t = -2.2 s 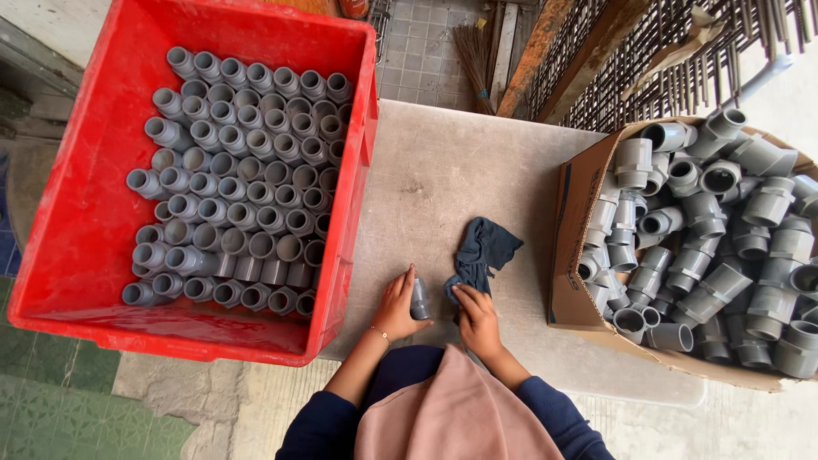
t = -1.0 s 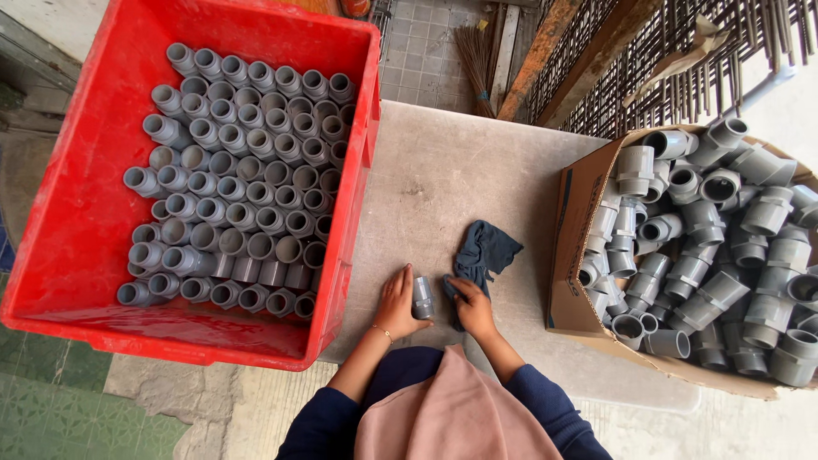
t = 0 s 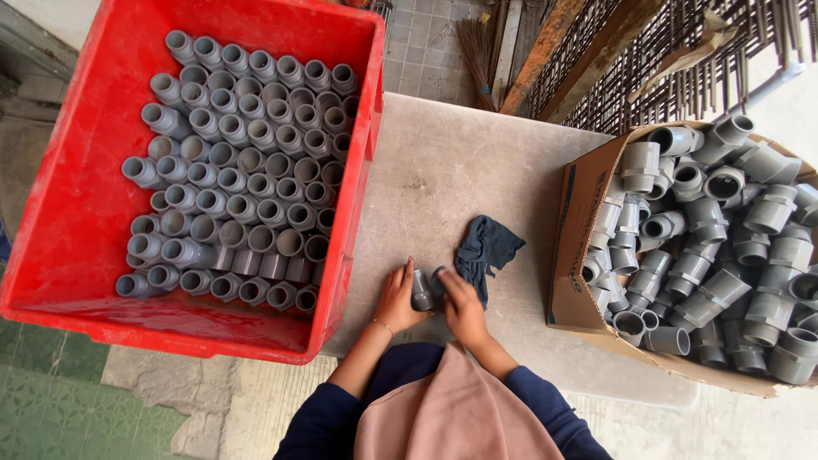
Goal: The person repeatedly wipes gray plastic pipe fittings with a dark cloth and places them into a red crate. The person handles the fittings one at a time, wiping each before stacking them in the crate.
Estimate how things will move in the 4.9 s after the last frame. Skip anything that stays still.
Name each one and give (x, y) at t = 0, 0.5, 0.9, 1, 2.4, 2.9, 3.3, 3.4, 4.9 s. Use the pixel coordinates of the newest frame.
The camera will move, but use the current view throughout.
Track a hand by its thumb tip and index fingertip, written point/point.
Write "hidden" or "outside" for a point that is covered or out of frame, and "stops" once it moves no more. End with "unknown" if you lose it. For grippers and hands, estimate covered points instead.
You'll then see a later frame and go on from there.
right hand: (447, 297)/(437, 273) (432, 312)/(414, 299) (434, 305)/(417, 286) (428, 306)/(410, 282) (428, 281)/(420, 264) (450, 289)/(453, 263) (439, 299)/(436, 280) (431, 303)/(425, 284) (427, 298)/(419, 277)

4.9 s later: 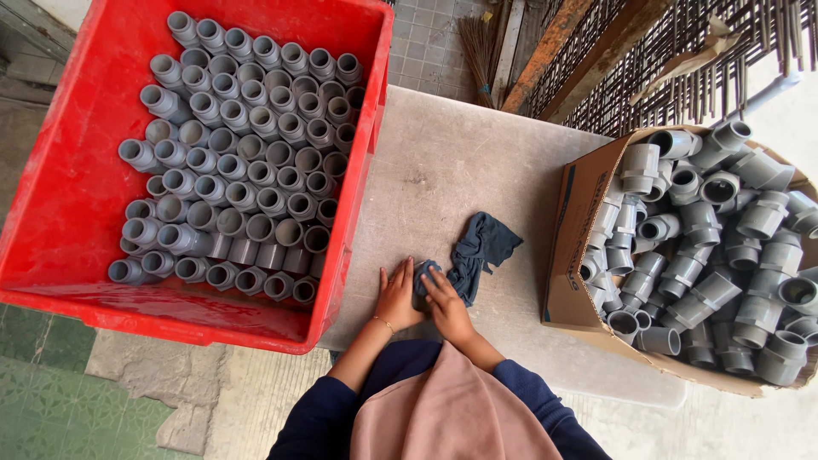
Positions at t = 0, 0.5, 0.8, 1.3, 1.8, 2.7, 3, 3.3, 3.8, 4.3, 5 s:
right hand: (428, 294)/(420, 274) (442, 294)/(433, 277) (435, 298)/(423, 282) (437, 300)/(424, 285) (436, 289)/(431, 272) (433, 291)/(425, 277) (419, 302)/(415, 299) (445, 285)/(442, 275) (425, 302)/(417, 284) (420, 304)/(411, 294) (446, 279)/(442, 264)

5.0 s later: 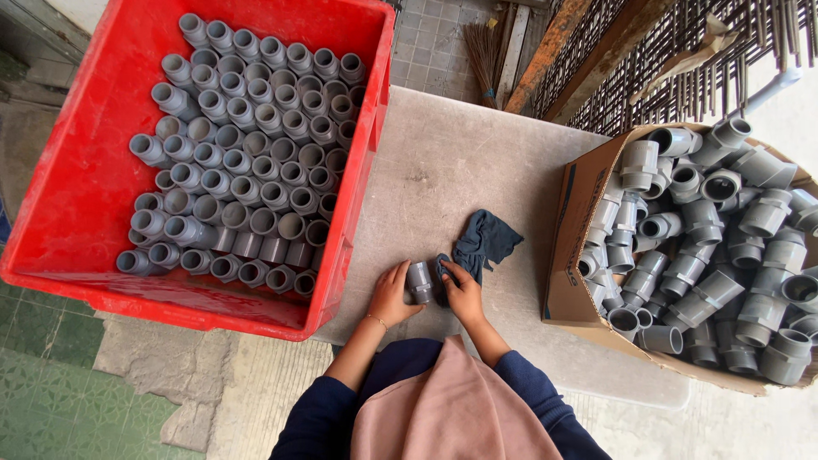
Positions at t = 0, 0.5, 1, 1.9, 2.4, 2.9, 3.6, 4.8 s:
gray plastic pipe fitting: (419, 282) (414, 287) (419, 282) (412, 280) (303, 261) (213, 235) hidden (229, 242)
left hand: (421, 309)/(410, 258) (418, 312)/(410, 258) (419, 310)/(416, 256) (426, 288)/(401, 262) (301, 302)/(298, 239) (229, 252)/(217, 262) (215, 287)/(237, 247) (210, 239)/(216, 227)
right hand: (443, 275)/(440, 260) (432, 288)/(425, 273) (423, 310)/(411, 299) (429, 297)/(431, 265) (310, 290)/(315, 236) (221, 253)/(216, 222) (233, 260)/(230, 228) (242, 267)/(231, 232)

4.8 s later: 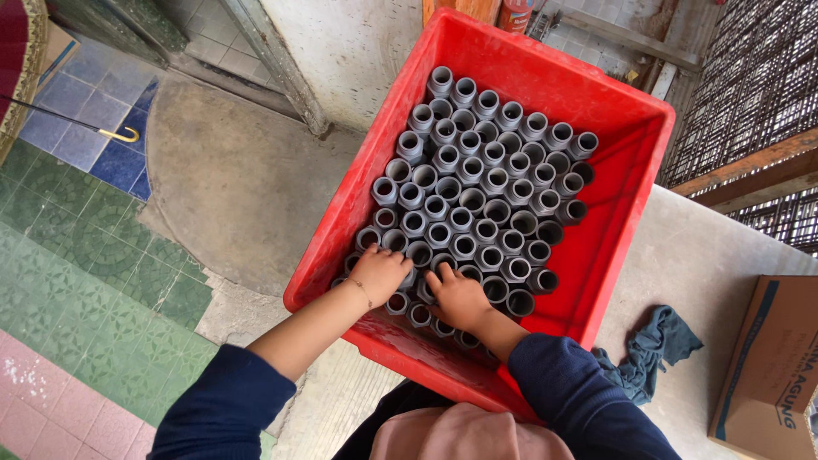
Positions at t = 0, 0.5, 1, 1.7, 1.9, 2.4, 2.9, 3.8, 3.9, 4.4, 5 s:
left hand: (400, 274)/(407, 263) (406, 266)/(409, 262) (384, 279)/(374, 260) (416, 279)/(419, 265) (408, 268)/(410, 265) (405, 306)/(428, 248) (410, 305)/(411, 249) (424, 281)/(427, 276) (424, 283)/(428, 267) (433, 278)/(430, 274) (434, 267)/(434, 271)
right hand: (431, 310)/(430, 275) (423, 306)/(430, 269) (426, 309)/(443, 271) (429, 306)/(432, 271) (428, 304)/(432, 270) (446, 320)/(444, 268) (473, 339)/(460, 288) (473, 347)/(452, 300) (472, 336)/(445, 295) (452, 328)/(445, 311) (453, 332)/(448, 320)

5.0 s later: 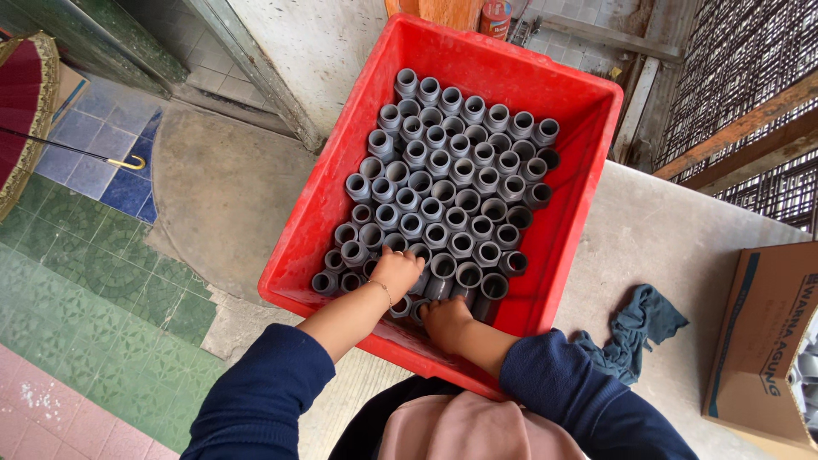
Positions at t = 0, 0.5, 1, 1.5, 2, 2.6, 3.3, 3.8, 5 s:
gray plastic pipe fitting: (418, 277) (414, 281) (410, 280) (399, 278) stops
left hand: (412, 261)/(412, 265) (402, 298)/(415, 267) (406, 271)/(411, 264) (367, 282)/(364, 241) (374, 256)/(380, 242) (388, 287)/(376, 268) (385, 331)/(374, 318) (395, 332)/(384, 316) (448, 309)/(451, 263)
right hand: (431, 321)/(428, 311) (426, 326)/(414, 300) (424, 319)/(412, 294) (421, 317)/(414, 294) (425, 325)/(413, 294) (420, 327)/(413, 317) (380, 313)/(387, 328) (384, 317)/(392, 329) (479, 322)/(451, 287)

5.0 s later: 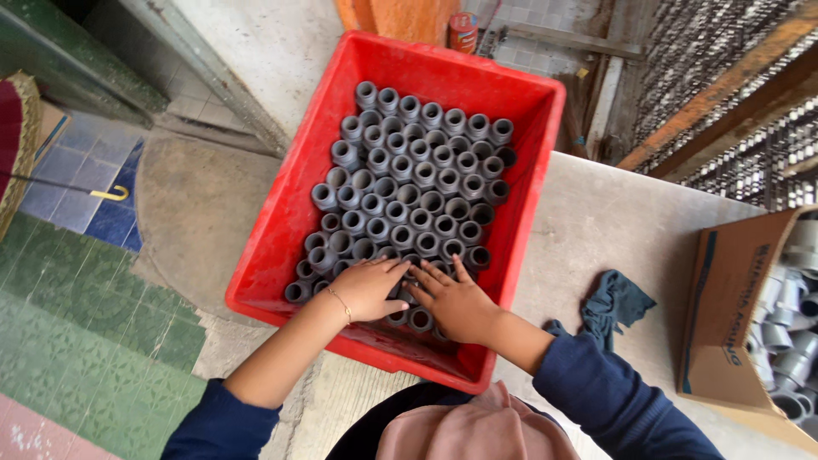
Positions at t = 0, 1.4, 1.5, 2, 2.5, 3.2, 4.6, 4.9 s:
dark cloth: (608, 307) (608, 307) (608, 307) (608, 307) (608, 307) (608, 307) (596, 312) (592, 311)
gray plastic pipe fitting: hidden outside outside outside outside outside (523, 334) (527, 336)
left hand: (406, 306)/(409, 263) outside outside outside outside outside/(814, 372) (524, 356)/(521, 312) (526, 359)/(520, 312)
right hand: (440, 317)/(411, 285) outside outside outside outside outside (523, 340)/(519, 321) (540, 334)/(536, 318)

